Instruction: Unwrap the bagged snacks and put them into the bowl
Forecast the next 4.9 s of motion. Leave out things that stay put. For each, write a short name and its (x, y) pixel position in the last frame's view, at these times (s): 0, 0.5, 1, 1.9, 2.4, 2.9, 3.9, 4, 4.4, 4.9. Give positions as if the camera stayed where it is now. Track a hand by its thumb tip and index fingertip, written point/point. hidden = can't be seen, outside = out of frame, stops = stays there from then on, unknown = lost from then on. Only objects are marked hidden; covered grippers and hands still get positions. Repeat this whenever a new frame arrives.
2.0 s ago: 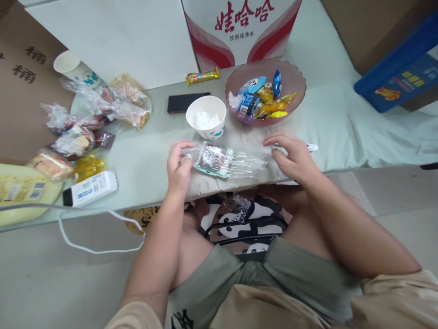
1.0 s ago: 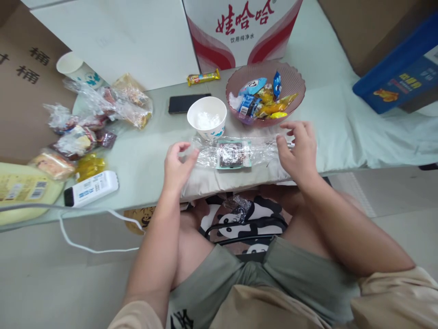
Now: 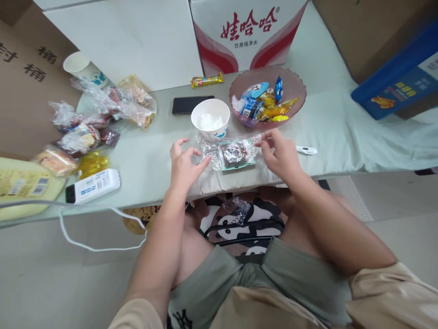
mint green snack packet: (236, 154) (234, 154) (234, 161) (242, 156) (301, 87) (294, 79) (296, 83) stops
clear plastic wrap sheet: (230, 152) (231, 150) (226, 163) (236, 172) (238, 163) (241, 164) (208, 164) (210, 166) (211, 164) (218, 168)
left hand: (208, 159)/(200, 155) (206, 163)/(208, 165) (198, 153)/(195, 156) (226, 170)/(220, 162) (211, 156)/(208, 151) (216, 157)/(209, 154) (178, 154)/(169, 148) (178, 158)/(167, 150) (163, 170)/(158, 158) (185, 173)/(187, 176)
right hand: (262, 143)/(258, 141) (256, 156)/(246, 143) (258, 156)/(252, 154) (247, 164)/(236, 152) (294, 98)/(295, 95) (276, 73)/(305, 61) (235, 194)/(229, 194) (237, 190)/(232, 191) (248, 175)/(243, 174) (252, 175)/(251, 160)

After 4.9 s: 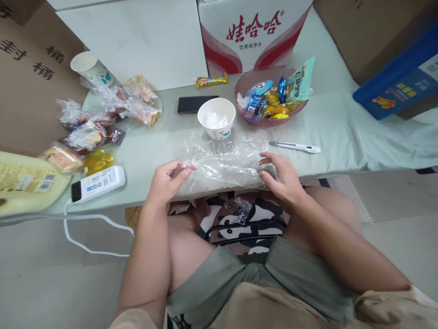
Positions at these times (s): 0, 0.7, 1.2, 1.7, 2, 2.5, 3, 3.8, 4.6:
clear plastic wrap sheet: (224, 164) (229, 159) (232, 161) (232, 166) (230, 166) (232, 151) (225, 156) (236, 171) (233, 161)
left hand: (193, 169)/(194, 172) (196, 154)/(189, 161) (200, 153)/(197, 160) (199, 157)/(195, 167) (195, 153)/(194, 160) (192, 147)/(189, 148) (188, 147)/(186, 143) (204, 153)/(208, 146) (231, 157)/(228, 157)
right hand: (258, 172)/(256, 157) (275, 151)/(273, 157) (279, 148)/(277, 141) (269, 157)/(267, 148) (268, 161)/(265, 142) (274, 150)/(267, 138) (260, 155)/(252, 150) (263, 167)/(263, 171) (240, 162)/(236, 160)

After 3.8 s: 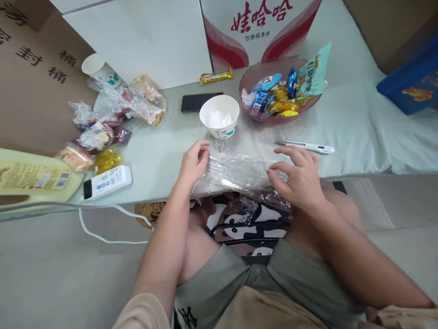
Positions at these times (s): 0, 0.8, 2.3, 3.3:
clear plastic wrap sheet: (238, 173) (236, 162) (234, 165) (237, 167)
left hand: (206, 153)/(210, 146) (234, 158)/(231, 158) (220, 165)/(212, 142) (218, 158)/(216, 156)
right hand: (267, 170)/(267, 173) (243, 163)/(239, 161) (247, 164)/(253, 136) (253, 157)/(250, 150)

